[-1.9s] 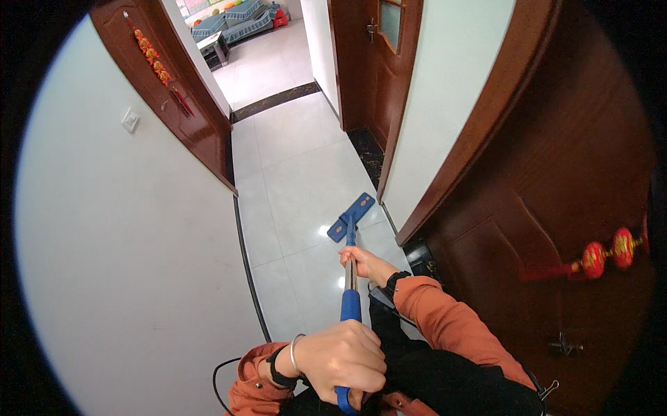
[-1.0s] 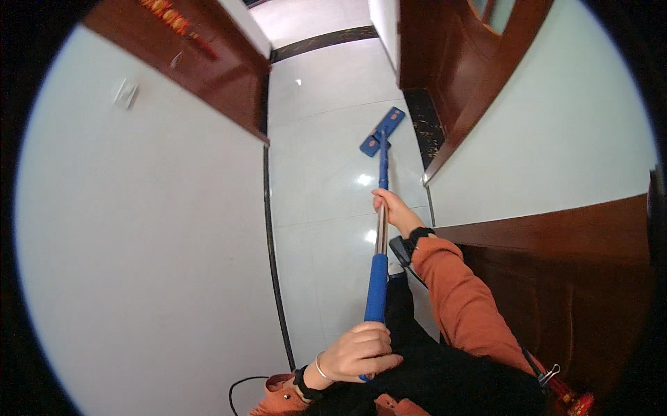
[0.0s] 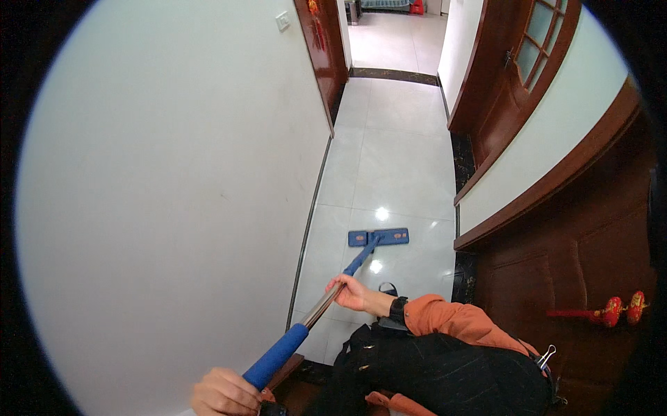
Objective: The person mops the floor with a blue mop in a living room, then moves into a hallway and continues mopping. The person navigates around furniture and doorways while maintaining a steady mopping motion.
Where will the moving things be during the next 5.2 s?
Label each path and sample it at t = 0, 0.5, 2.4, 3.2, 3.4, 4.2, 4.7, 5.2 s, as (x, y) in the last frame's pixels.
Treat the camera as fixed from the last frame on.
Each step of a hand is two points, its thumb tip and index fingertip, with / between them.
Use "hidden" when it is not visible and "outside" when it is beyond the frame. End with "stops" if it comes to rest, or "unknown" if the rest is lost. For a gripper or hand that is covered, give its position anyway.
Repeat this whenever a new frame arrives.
blue flat mop: (329, 296) (367, 170) (348, 170) (384, 77) (392, 73) (414, 47) (411, 28) (404, 29)
left hand: outside (353, 214)/(356, 200) (245, 178)/(254, 182) (362, 39)/(357, 40) (375, 50)/(378, 46) outside outside outside
right hand: (334, 279)/(334, 281) (367, 176)/(367, 180) (356, 188)/(355, 192) (384, 104)/(382, 107) (394, 95)/(393, 97) (422, 81)/(412, 79) (412, 59)/(409, 57) (403, 55)/(401, 56)

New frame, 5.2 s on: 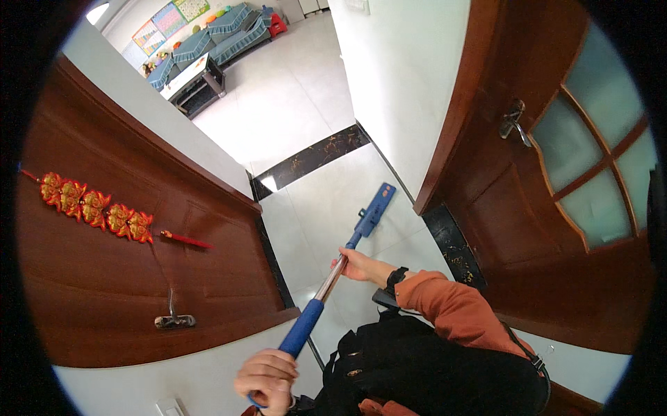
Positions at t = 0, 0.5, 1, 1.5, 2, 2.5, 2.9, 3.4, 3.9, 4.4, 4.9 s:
blue flat mop: (335, 274) (350, 239) (324, 299) (347, 220) (302, 276) (238, 297) (233, 206) (277, 150) (234, 141) (239, 113) (270, 74)
left hand: (289, 382)/(272, 383) (359, 327)/(359, 318) (228, 400)/(220, 398) (344, 289)/(345, 283) (210, 348)/(187, 326) (115, 337)/(109, 331) (140, 248)/(136, 243) (241, 178)/(249, 167) (152, 133)/(157, 136) (180, 105)/(183, 105) (233, 57)/(238, 63)
right hand: (339, 247)/(339, 256) (350, 218)/(350, 225) (339, 280)/(341, 286) (350, 199)/(353, 207) (325, 261)/(324, 268) (274, 283)/(274, 287) (268, 210)/(270, 217) (294, 151)/(295, 158) (267, 159)/(267, 164) (268, 130)/(268, 132) (285, 93)/(285, 93)

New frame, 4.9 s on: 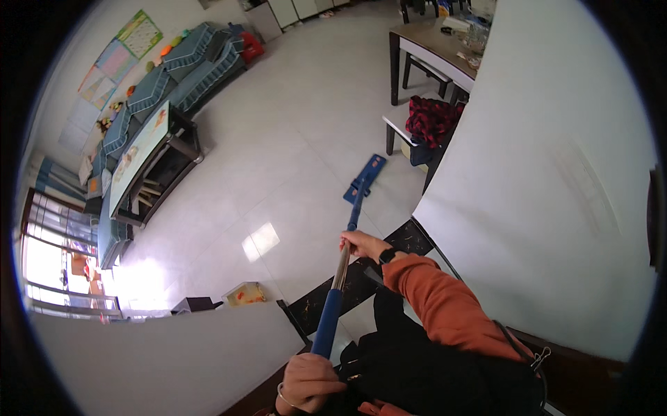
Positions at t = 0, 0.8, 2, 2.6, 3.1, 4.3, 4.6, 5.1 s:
blue flat mop: (343, 262) (318, 186) (239, 205) (259, 107) (297, 75) (295, 80) (284, 79) (325, 34)
left hand: (330, 392)/(342, 384) (184, 217)/(193, 218) (109, 223)/(115, 232) (155, 73)/(159, 77) (214, 44)/(219, 51) (227, 69)/(229, 71) (218, 68)/(219, 69) (272, 7)/(275, 8)
right hand: (340, 236)/(342, 238) (330, 190)/(331, 193) (281, 210)/(281, 213) (273, 140)/(273, 142) (312, 105)/(312, 106) (317, 98)/(315, 101) (311, 98)/(310, 100) (344, 56)/(343, 57)

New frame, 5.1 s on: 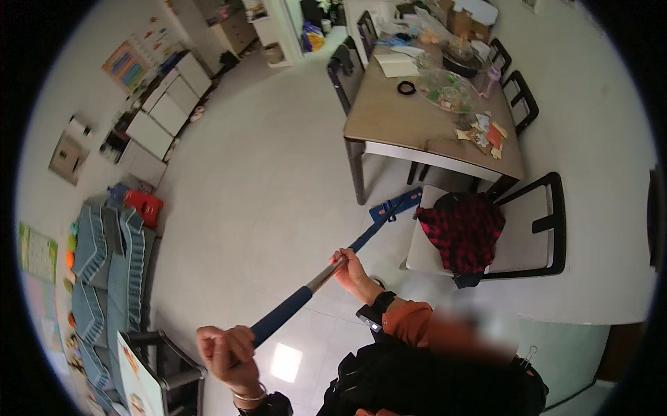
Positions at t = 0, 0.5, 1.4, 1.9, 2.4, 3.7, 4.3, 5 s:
blue flat mop: (330, 270) (366, 193) (394, 182) (349, 172) (267, 262) (332, 214) (338, 290) (309, 360)
left hand: (214, 334)/(223, 333) (272, 210)/(278, 210) (318, 165)/(330, 162) (243, 140)/(252, 145) (95, 281)/(105, 268) (297, 284)/(289, 274) (280, 389)/(302, 386) outside
right hand: (341, 247)/(342, 250) (375, 195)/(374, 197) (408, 192)/(409, 193) (356, 184)/(356, 187) (284, 257)/(284, 261) (339, 209)/(343, 211) (344, 270)/(345, 273) (313, 328)/(315, 331)

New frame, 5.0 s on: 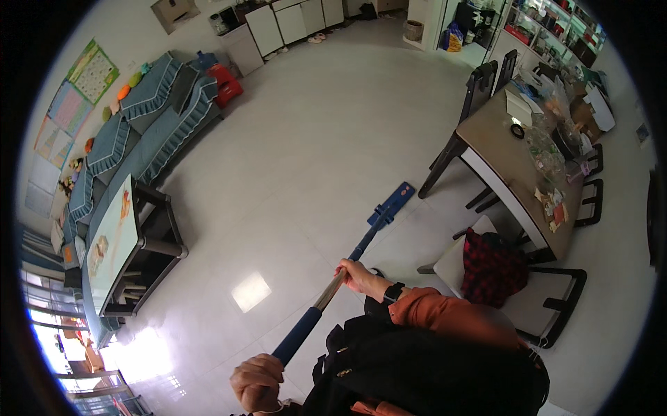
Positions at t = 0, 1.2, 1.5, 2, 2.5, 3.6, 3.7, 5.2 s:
blue flat mop: (336, 284) (327, 345) (297, 415) (263, 359) (266, 253) outside (242, 408) outside
left hand: (263, 372)/(275, 377) outside outside outside (244, 346)/(251, 343) unknown
right hand: (340, 264)/(339, 267) (342, 311)/(342, 315) (309, 379)/(311, 380) (282, 319)/(284, 322) (278, 234)/(281, 236) (261, 386)/(263, 388) (265, 376)/(267, 378) outside

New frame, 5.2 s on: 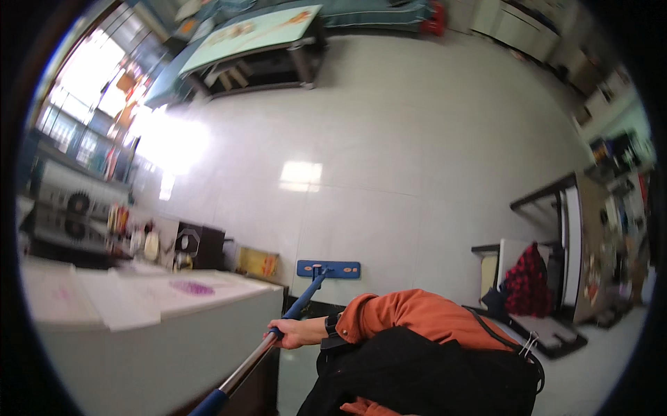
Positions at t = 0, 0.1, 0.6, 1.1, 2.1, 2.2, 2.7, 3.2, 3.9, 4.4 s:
blue flat mop: (265, 346) (276, 321) (413, 164) (432, 83) (415, 38) (403, 31) outside (428, 6) (441, 2) outside
right hand: (268, 324)/(268, 328) (280, 299)/(279, 304) (401, 162)/(398, 166) (410, 104)/(410, 105) (419, 60)/(418, 60) (406, 56)/(404, 55) (396, 22)/(395, 22) (427, 27)/(429, 28) (448, 24)/(446, 25) (460, 20)/(458, 19)

